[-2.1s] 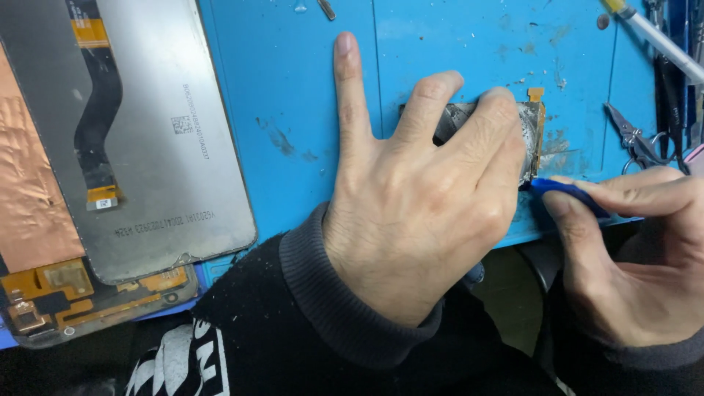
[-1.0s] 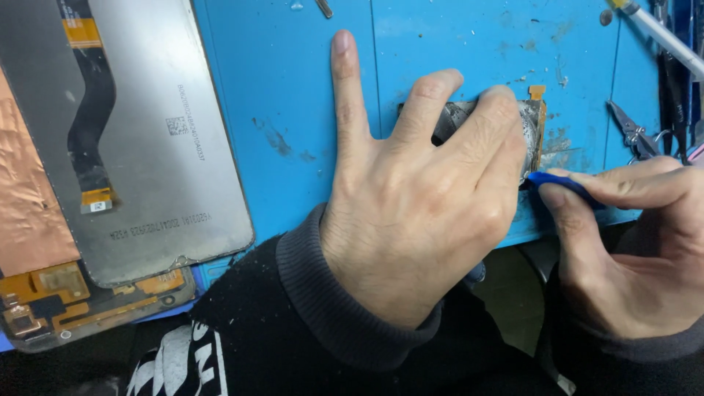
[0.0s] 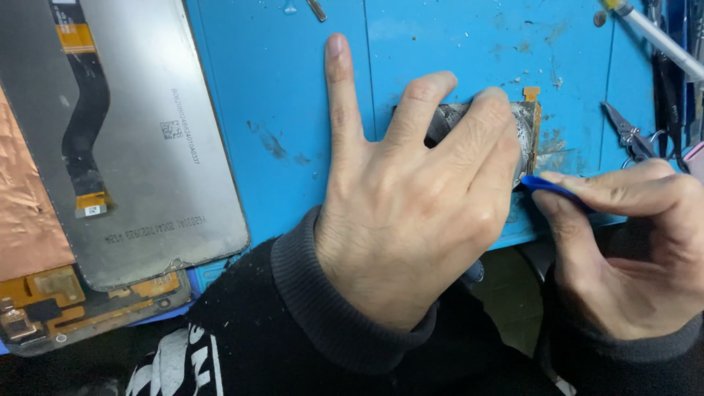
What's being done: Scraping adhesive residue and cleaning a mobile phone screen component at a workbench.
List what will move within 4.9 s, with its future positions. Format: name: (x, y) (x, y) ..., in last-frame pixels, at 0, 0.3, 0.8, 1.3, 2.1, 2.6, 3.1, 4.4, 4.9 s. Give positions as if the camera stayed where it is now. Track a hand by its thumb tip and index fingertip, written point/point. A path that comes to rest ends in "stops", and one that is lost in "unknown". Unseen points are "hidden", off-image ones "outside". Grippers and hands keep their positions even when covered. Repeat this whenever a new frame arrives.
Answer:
folded blue cleaning cloth: (553, 188) (558, 189) (553, 184) (555, 182) (550, 182) (554, 182) (555, 182) (565, 192) (568, 193)
left hand: (488, 135)/(489, 135) (490, 135)/(492, 134) (490, 136)/(492, 136) (495, 134)/(498, 129) (493, 133)/(495, 128) (498, 131)/(496, 122) (498, 132)/(499, 127) (506, 163)/(527, 120) (504, 153)/(519, 127)
right hand: (541, 197)/(592, 200) (544, 197)/(596, 201) (541, 195)/(593, 197) (544, 191)/(597, 193) (542, 189)/(590, 191) (545, 186)/(590, 189) (544, 188)/(598, 191) (562, 200)/(609, 206) (562, 200)/(603, 204)

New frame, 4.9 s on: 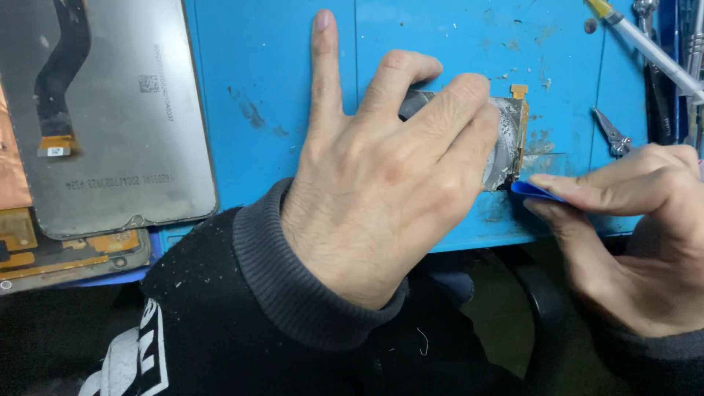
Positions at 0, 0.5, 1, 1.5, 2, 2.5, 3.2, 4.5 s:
folded blue cleaning cloth: (537, 191) (524, 184) (519, 183) (527, 180) (525, 184) (522, 184) (524, 188) (520, 199)
left hand: (466, 137)/(479, 112) (465, 134)/(476, 116) (459, 134)/(470, 113) (461, 141)/(477, 110) (468, 139)/(482, 104) (474, 132)/(482, 108) (466, 131)/(477, 106) (476, 162)/(491, 100)
right hand: (533, 199)/(567, 201) (528, 193)/(562, 196) (522, 194)/(555, 193) (529, 193)/(564, 188) (523, 197)/(561, 195) (522, 195)/(562, 196) (522, 199)/(559, 198) (528, 211)/(553, 218)

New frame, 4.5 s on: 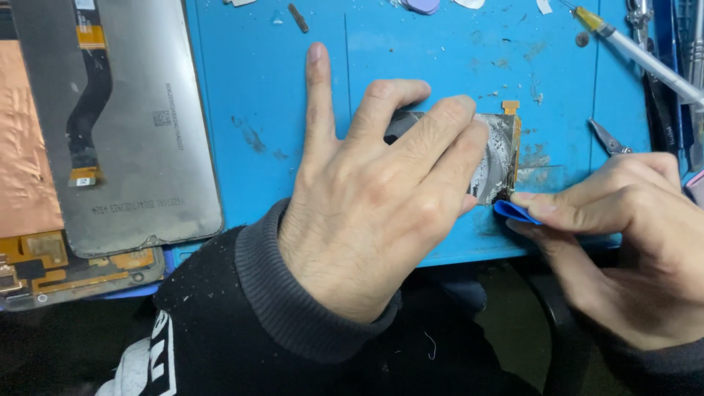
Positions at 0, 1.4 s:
left hand: (467, 179)/(477, 120) (464, 149)/(467, 125)
right hand: (525, 224)/(548, 233) (519, 220)/(539, 219)

